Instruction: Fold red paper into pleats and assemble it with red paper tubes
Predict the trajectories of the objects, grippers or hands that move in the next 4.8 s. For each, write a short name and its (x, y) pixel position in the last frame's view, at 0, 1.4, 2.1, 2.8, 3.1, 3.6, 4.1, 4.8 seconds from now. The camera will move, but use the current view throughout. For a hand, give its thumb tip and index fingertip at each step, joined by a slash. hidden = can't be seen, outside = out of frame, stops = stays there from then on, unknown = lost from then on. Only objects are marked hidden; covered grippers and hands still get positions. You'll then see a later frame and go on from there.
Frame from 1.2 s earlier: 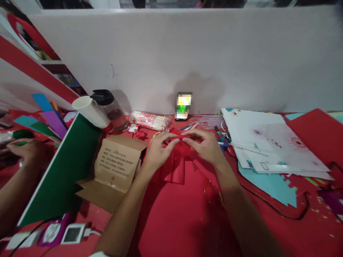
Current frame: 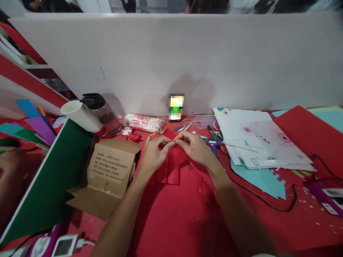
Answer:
small red paper sheet with pleats: (178, 151) (176, 149) (177, 149) (176, 153) (177, 154) (180, 153) (180, 155) (176, 177)
left hand: (173, 143)/(173, 146) (170, 142)/(171, 139) (170, 141)/(171, 142) (169, 141)/(171, 144) (167, 140)/(169, 144) (173, 145)/(175, 142) (174, 145)/(175, 143) (167, 170)/(169, 161)
right hand: (175, 140)/(175, 145) (175, 144)/(172, 140) (175, 139)/(173, 138) (174, 140)/(173, 138) (174, 139)/(171, 138) (178, 137)/(175, 135) (179, 149)/(176, 145) (173, 169)/(170, 164)

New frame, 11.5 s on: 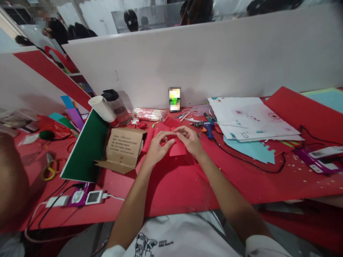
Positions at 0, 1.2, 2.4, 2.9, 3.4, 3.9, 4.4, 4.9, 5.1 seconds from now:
small red paper sheet with pleats: (177, 146) (175, 142) (175, 141) (171, 143) (174, 143) (174, 139) (173, 141) stops

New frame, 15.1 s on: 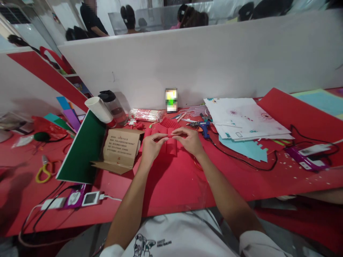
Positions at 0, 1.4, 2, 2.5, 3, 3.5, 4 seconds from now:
right hand: (171, 136)/(172, 134) (172, 140)/(169, 138) (171, 144)/(167, 144) (172, 138)/(170, 136) (173, 139)/(171, 138) (170, 141)/(168, 139) (172, 140)/(172, 136)

